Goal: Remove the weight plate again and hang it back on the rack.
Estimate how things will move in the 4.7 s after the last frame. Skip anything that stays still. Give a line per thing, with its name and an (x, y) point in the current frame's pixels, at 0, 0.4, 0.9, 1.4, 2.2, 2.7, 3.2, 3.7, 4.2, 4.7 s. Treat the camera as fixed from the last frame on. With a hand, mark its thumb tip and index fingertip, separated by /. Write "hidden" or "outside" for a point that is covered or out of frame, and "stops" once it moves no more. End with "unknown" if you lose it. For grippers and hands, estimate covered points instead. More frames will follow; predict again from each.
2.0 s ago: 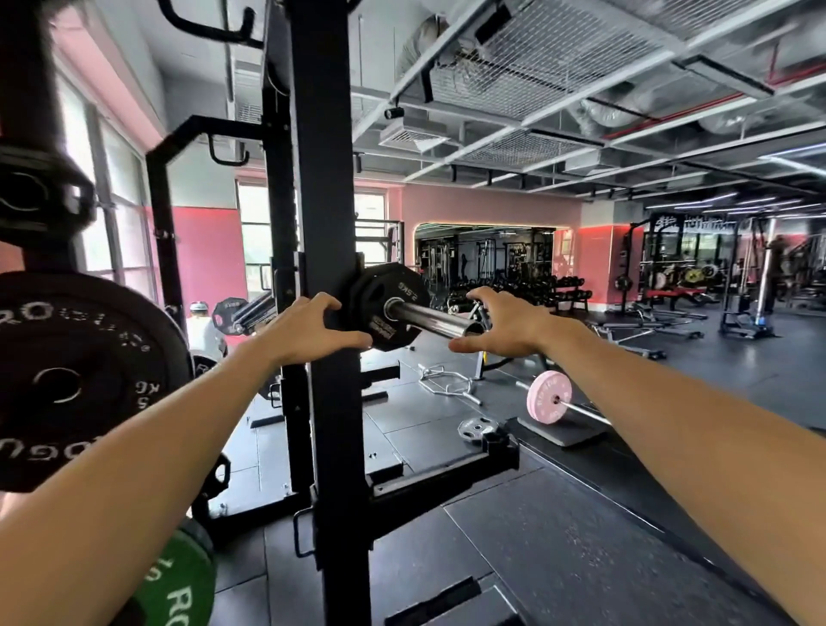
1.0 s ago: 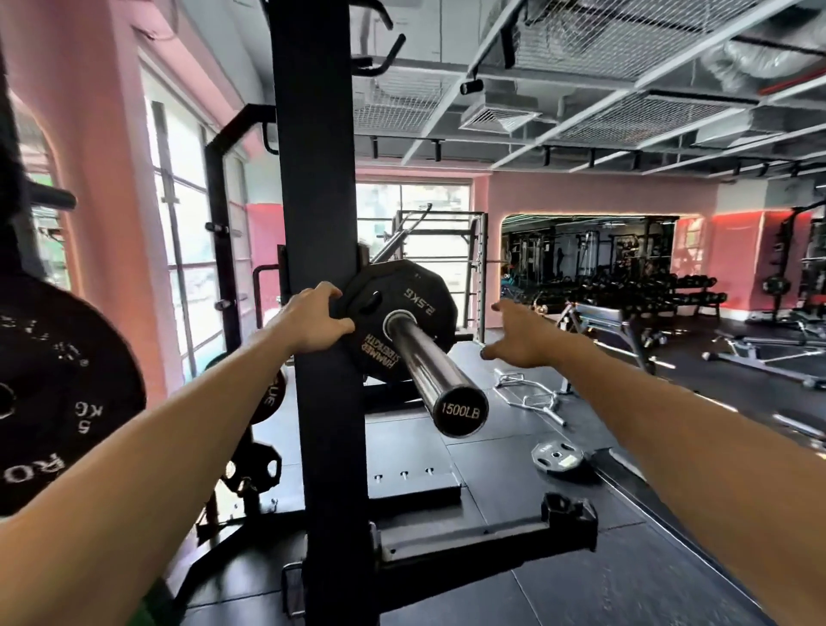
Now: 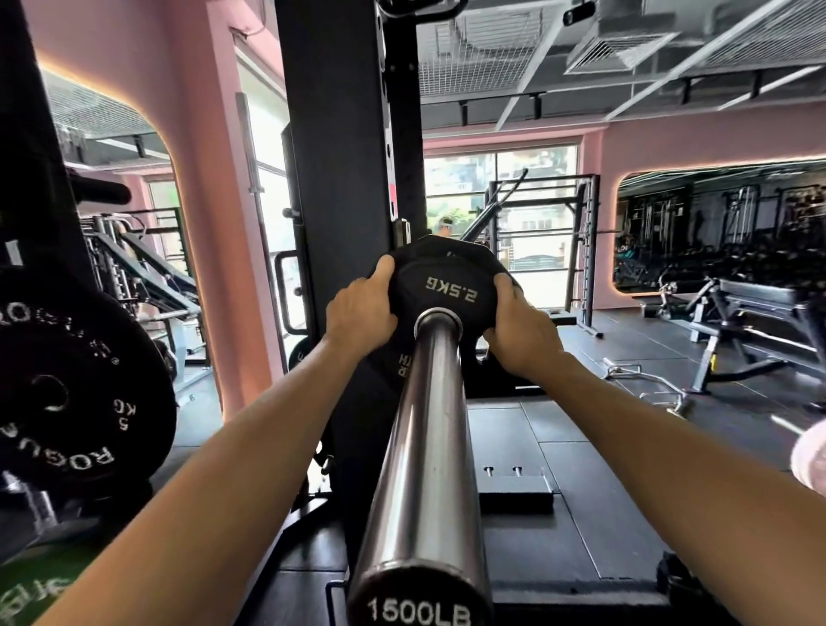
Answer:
black 2.5 kg Hammer Strength plate: (439, 323) (439, 335) (438, 387) outside outside outside outside outside outside (2, 170)
left hand: (385, 314)/(384, 273) (374, 335)/(371, 297) (327, 372)/(327, 347) outside/(54, 486) outside outside outside outside outside outside
right hand: (490, 329)/(494, 283) (501, 330)/(497, 293) (527, 383)/(539, 338) outside/(683, 538) outside outside outside outside outside outside

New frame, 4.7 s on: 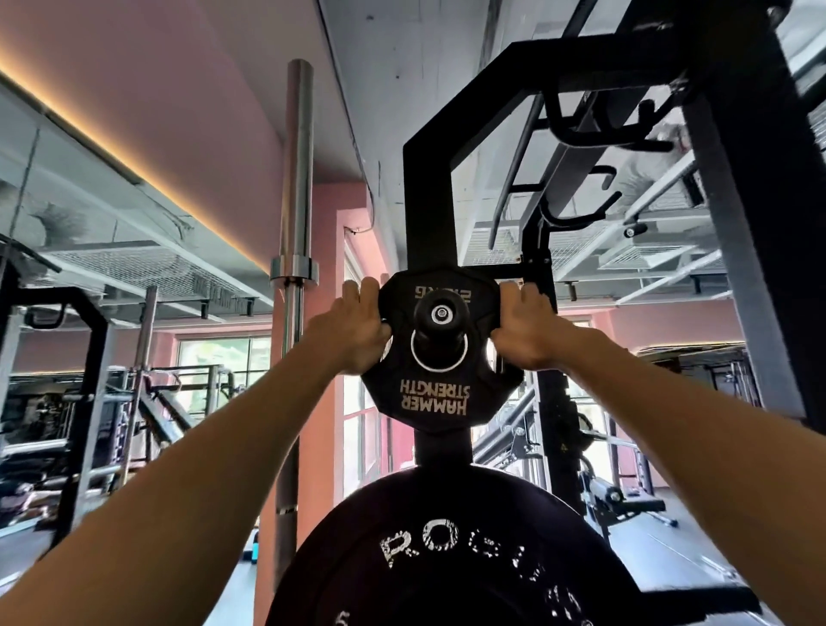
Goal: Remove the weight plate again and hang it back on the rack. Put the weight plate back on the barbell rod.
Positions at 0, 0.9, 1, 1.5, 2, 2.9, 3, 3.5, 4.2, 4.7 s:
left hand: (387, 320)/(375, 302) (398, 407)/(381, 365) (396, 440)/(374, 381) outside/(419, 478) unknown
right hand: (498, 333)/(502, 304) (497, 390)/(506, 340) (504, 416)/(512, 360) outside/(764, 472) outside unknown

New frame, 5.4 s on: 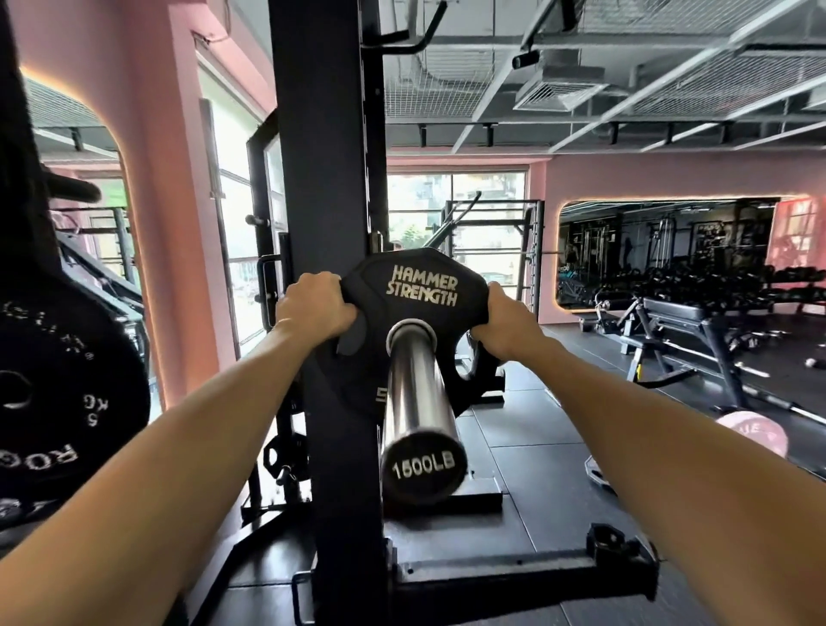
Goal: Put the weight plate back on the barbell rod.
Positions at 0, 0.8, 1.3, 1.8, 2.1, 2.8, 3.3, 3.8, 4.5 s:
black 5 kg Hammer Strength plate: (412, 337) (426, 461) outside hidden outside outside outside outside (12, 394)
left hand: (340, 307)/(338, 297) (263, 390)/(261, 366) outside unknown
right hand: (475, 331)/(482, 305) (573, 425)/(575, 367) (214, 485)/(245, 398) outside outside outside outside outside (66, 381)/(87, 332)

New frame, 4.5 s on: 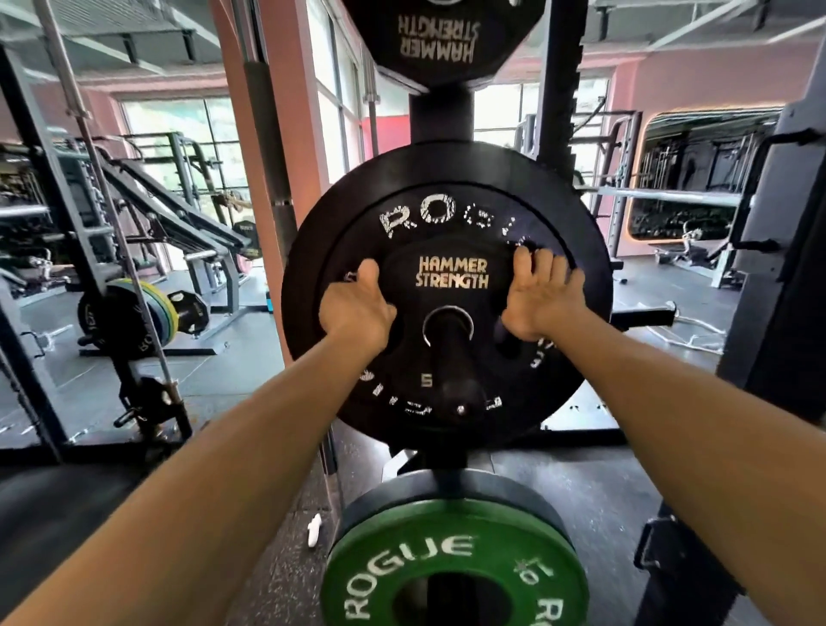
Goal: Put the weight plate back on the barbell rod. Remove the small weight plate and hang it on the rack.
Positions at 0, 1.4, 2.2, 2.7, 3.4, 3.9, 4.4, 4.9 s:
left hand: (380, 301)/(368, 282) outside/(597, 330) unknown
right hand: (505, 310)/(522, 247) outside unknown

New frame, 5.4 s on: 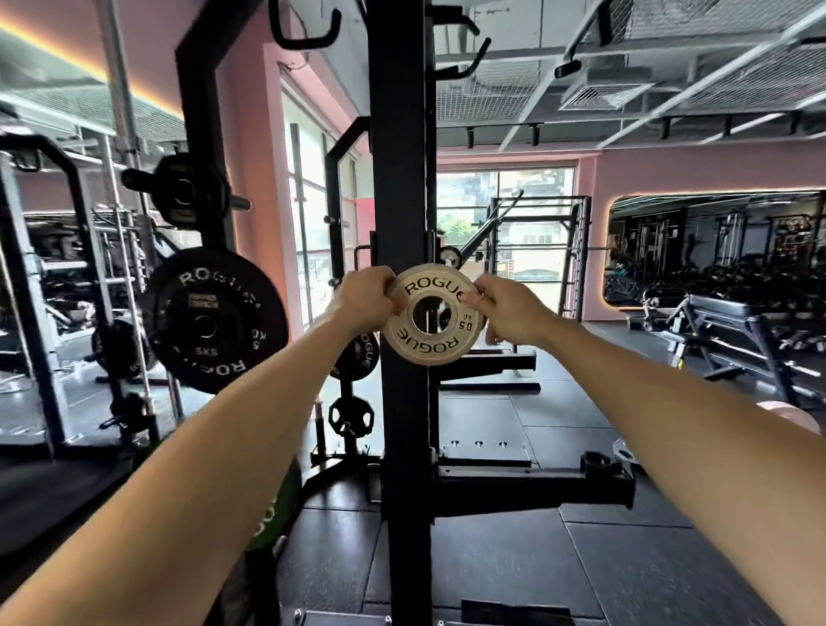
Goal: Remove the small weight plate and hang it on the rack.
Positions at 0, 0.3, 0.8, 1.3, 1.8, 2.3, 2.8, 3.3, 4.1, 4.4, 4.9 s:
small white Rogue plate: (431, 315) (331, 312) (32, 333) outside (76, 288) (122, 208) (138, 177) (170, 189) (180, 191) (180, 191) hidden
left hand: (393, 294)/(389, 294) (290, 292)/(285, 289) outside outside (48, 276)/(49, 269) (101, 194)/(101, 189) (117, 161)/(117, 157) (154, 176)/(142, 166) (189, 232)/(184, 233) (232, 298)/(237, 294) (239, 535)/(258, 525)
right hand: (459, 294)/(467, 303) (362, 291)/(377, 303) (65, 311)/(95, 321) outside/(12, 313) (97, 272)/(113, 280) (135, 195)/(152, 203) (148, 166)/(164, 173) (184, 184)/(197, 198) (208, 225)/(225, 230) (244, 299)/(269, 299) (249, 561)/(282, 576)

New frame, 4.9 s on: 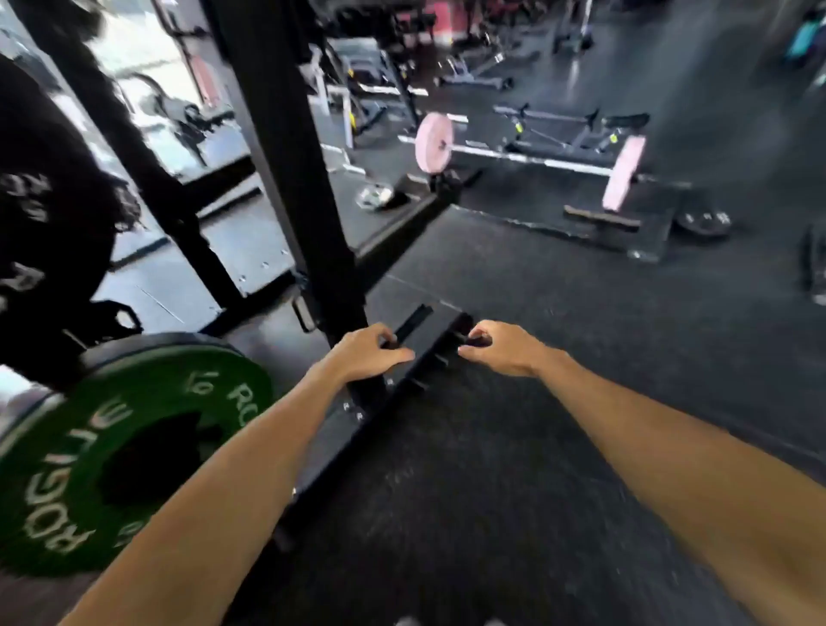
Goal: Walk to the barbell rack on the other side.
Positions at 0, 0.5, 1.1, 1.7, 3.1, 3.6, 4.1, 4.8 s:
left hand: (416, 355)/(397, 348) (484, 583)/(464, 568) (490, 578)/(470, 575) (627, 432)/(611, 438) (643, 225)/(635, 239) (587, 182)/(582, 193) (534, 165)/(535, 175) (444, 152)/(445, 161)
right hand: (455, 351)/(469, 342) (544, 593)/(559, 591) outside (757, 497)/(757, 510) (704, 216)/(706, 219) (630, 170)/(631, 172) (559, 148)/(559, 151) (466, 135)/(467, 136)

